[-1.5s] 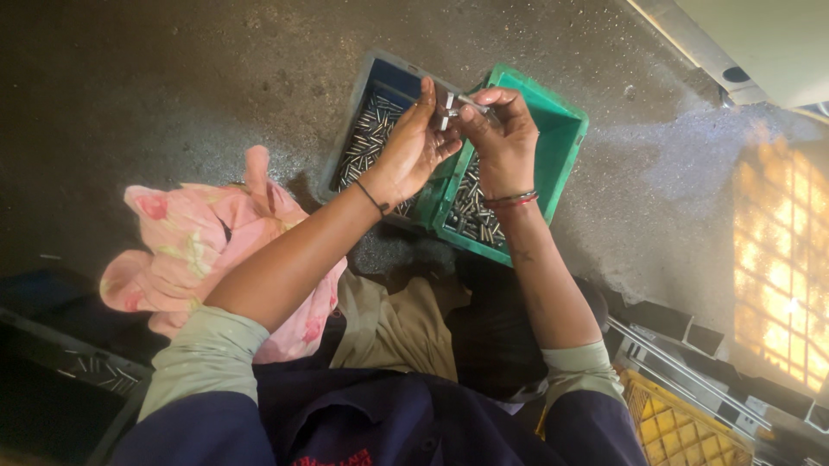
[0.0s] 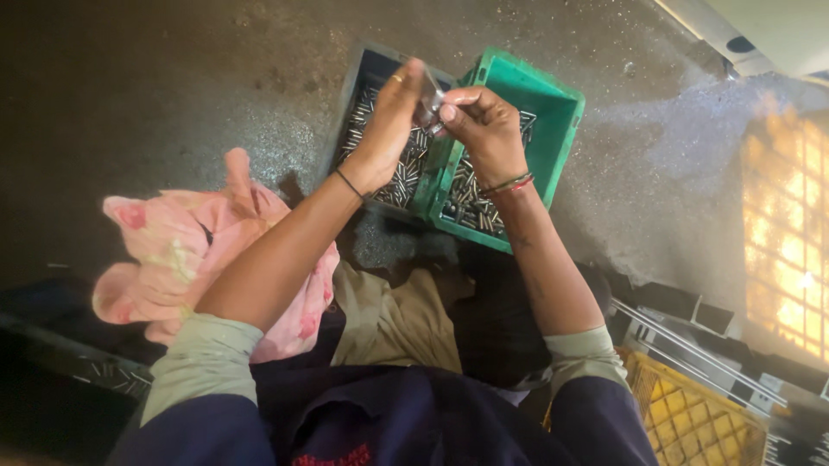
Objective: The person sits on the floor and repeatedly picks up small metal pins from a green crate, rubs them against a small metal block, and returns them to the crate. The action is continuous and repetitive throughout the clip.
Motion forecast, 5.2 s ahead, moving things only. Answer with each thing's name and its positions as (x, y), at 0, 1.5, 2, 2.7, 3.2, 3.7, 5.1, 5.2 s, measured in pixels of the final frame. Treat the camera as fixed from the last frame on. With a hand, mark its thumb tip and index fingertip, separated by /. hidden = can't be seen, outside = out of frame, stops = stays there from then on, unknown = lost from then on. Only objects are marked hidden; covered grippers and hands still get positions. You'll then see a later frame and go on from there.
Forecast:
slotted metal gauge block: (429, 98) (427, 85) (428, 91) (428, 85) (428, 81) (445, 85) (441, 105) (441, 106)
handful of small metal pins: hidden hidden hidden (504, 144) (511, 131) (469, 123) (432, 141) (431, 142)
left hand: (411, 69)/(425, 94) (411, 76)/(427, 84) (402, 76)/(429, 86) (403, 72)/(423, 88) (408, 78)/(428, 86) (422, 90)/(446, 89) (424, 89)/(447, 110) (425, 88)/(446, 109)
right hand: (445, 111)/(445, 102) (445, 164)/(458, 140) (445, 160)/(457, 143) (527, 131)/(522, 121) (536, 122)/(536, 111) (525, 101)/(503, 103) (470, 109)/(457, 101) (468, 110)/(456, 102)

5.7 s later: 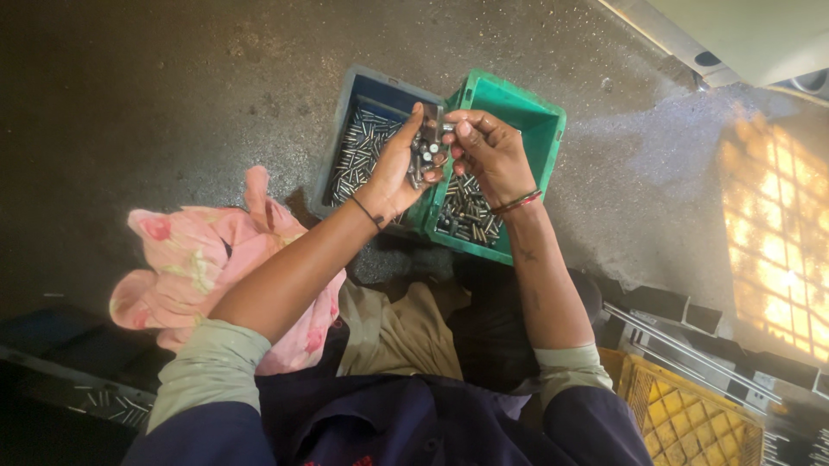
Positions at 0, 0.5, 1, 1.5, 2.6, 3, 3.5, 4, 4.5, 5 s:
slotted metal gauge block: (431, 122) (435, 125) (391, 98) (425, 119) (410, 109) (428, 121) (410, 106) (415, 115) (425, 116) (431, 125)
handful of small metal pins: (425, 158) (425, 161) (391, 136) (416, 153) (405, 147) (417, 156) (406, 145) (407, 152) (413, 147) (416, 156)
left hand: (415, 107)/(441, 126) (420, 108)/(446, 125) (370, 88)/(390, 105) (408, 104)/(424, 126) (390, 95)/(409, 117) (407, 102)/(425, 126) (392, 91)/(410, 114) (399, 104)/(414, 125) (408, 103)/(425, 124) (418, 102)/(441, 121)
right hand: (462, 126)/(450, 120) (450, 129)/(444, 125) (460, 140)/(460, 99) (451, 136)/(457, 115) (467, 125)/(458, 106) (456, 130)/(447, 118) (446, 139)/(443, 122) (429, 158)/(416, 144) (462, 124)/(458, 114) (454, 126)/(443, 121)

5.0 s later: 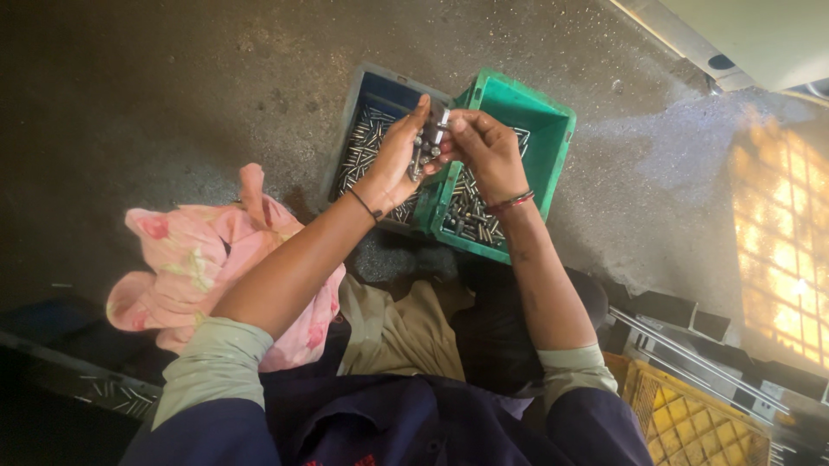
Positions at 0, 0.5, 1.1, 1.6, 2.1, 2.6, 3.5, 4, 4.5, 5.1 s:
left hand: (423, 98)/(447, 118) (406, 95)/(423, 116) (417, 97)/(437, 119) (415, 92)/(433, 118) (421, 96)/(447, 121) (419, 102)/(434, 124) (409, 100)/(427, 120) (417, 96)/(451, 110) (409, 97)/(426, 121) (406, 95)/(423, 117)
right hand: (460, 123)/(448, 118) (441, 138)/(445, 130) (468, 119)/(456, 114) (495, 110)/(473, 120) (457, 135)/(445, 134) (461, 130)/(453, 121) (446, 133)/(445, 138) (444, 137)/(432, 133) (463, 123)/(454, 114) (475, 113)/(456, 127)

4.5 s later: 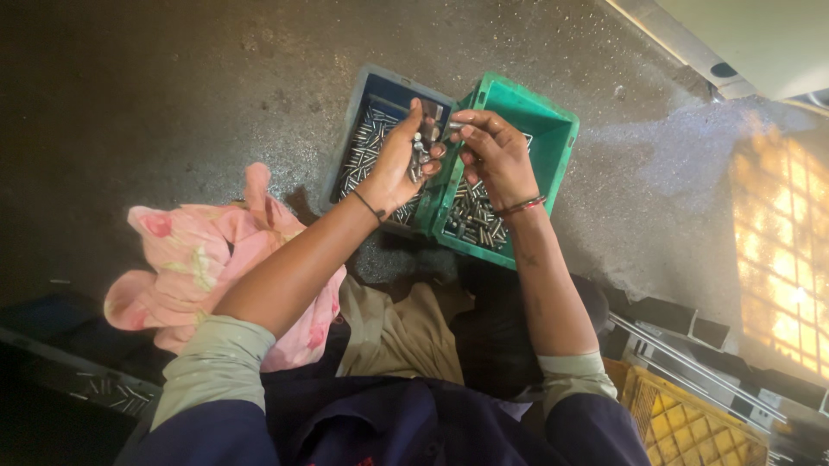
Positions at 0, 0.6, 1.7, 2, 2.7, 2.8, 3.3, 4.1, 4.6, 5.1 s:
slotted metal gauge block: (433, 116) (431, 116) (418, 112) (422, 112) (436, 123) (437, 123) (428, 118) (406, 102) (429, 119) (430, 115)
handful of small metal pins: (420, 153) (419, 150) (416, 149) (417, 149) (425, 158) (428, 158) (429, 151) (414, 134) (423, 153) (425, 146)
left hand: (414, 100)/(430, 124) (410, 98)/(428, 120) (404, 106)/(419, 123) (407, 103)/(428, 121) (419, 108)/(445, 128) (419, 105)/(447, 128) (410, 99)/(450, 117) (388, 84)/(433, 97) (415, 97)/(458, 114) (406, 97)/(449, 112)
right hand: (467, 127)/(458, 118) (480, 117)/(460, 131) (456, 144)/(449, 124) (432, 162)/(431, 135) (453, 134)/(449, 129) (454, 134)/(449, 129) (468, 128)/(451, 139) (430, 156)/(437, 133) (457, 131)/(451, 120) (483, 124)/(463, 134)

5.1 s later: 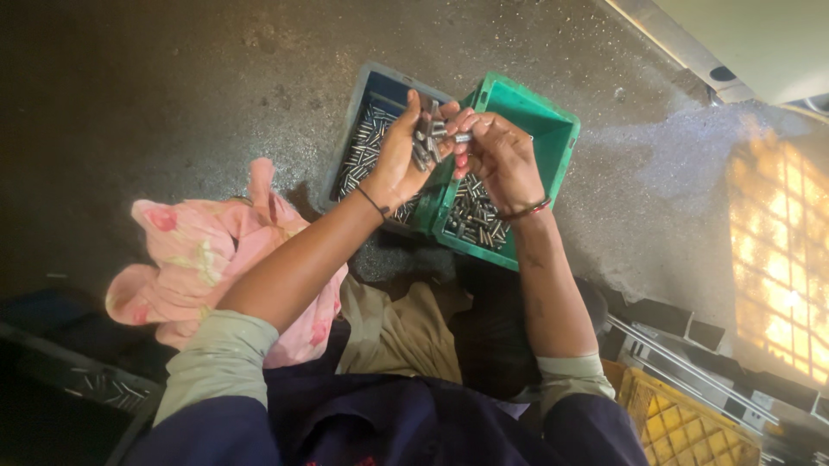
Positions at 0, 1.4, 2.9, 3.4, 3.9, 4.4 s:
slotted metal gauge block: (431, 113) (434, 123) (432, 119) (436, 121) (407, 105) (424, 118)
handful of small metal pins: (426, 144) (425, 155) (424, 155) (423, 156) (407, 133) (419, 146)
left hand: (408, 95)/(451, 110) (419, 102)/(445, 122) (413, 100)/(449, 114) (417, 92)/(467, 105) (384, 86)/(420, 91) (407, 89)/(459, 101)
right hand: (485, 122)/(465, 132) (447, 131)/(444, 122) (452, 138)/(448, 125) (461, 128)/(449, 121) (458, 136)/(450, 132) (439, 147)/(437, 122)

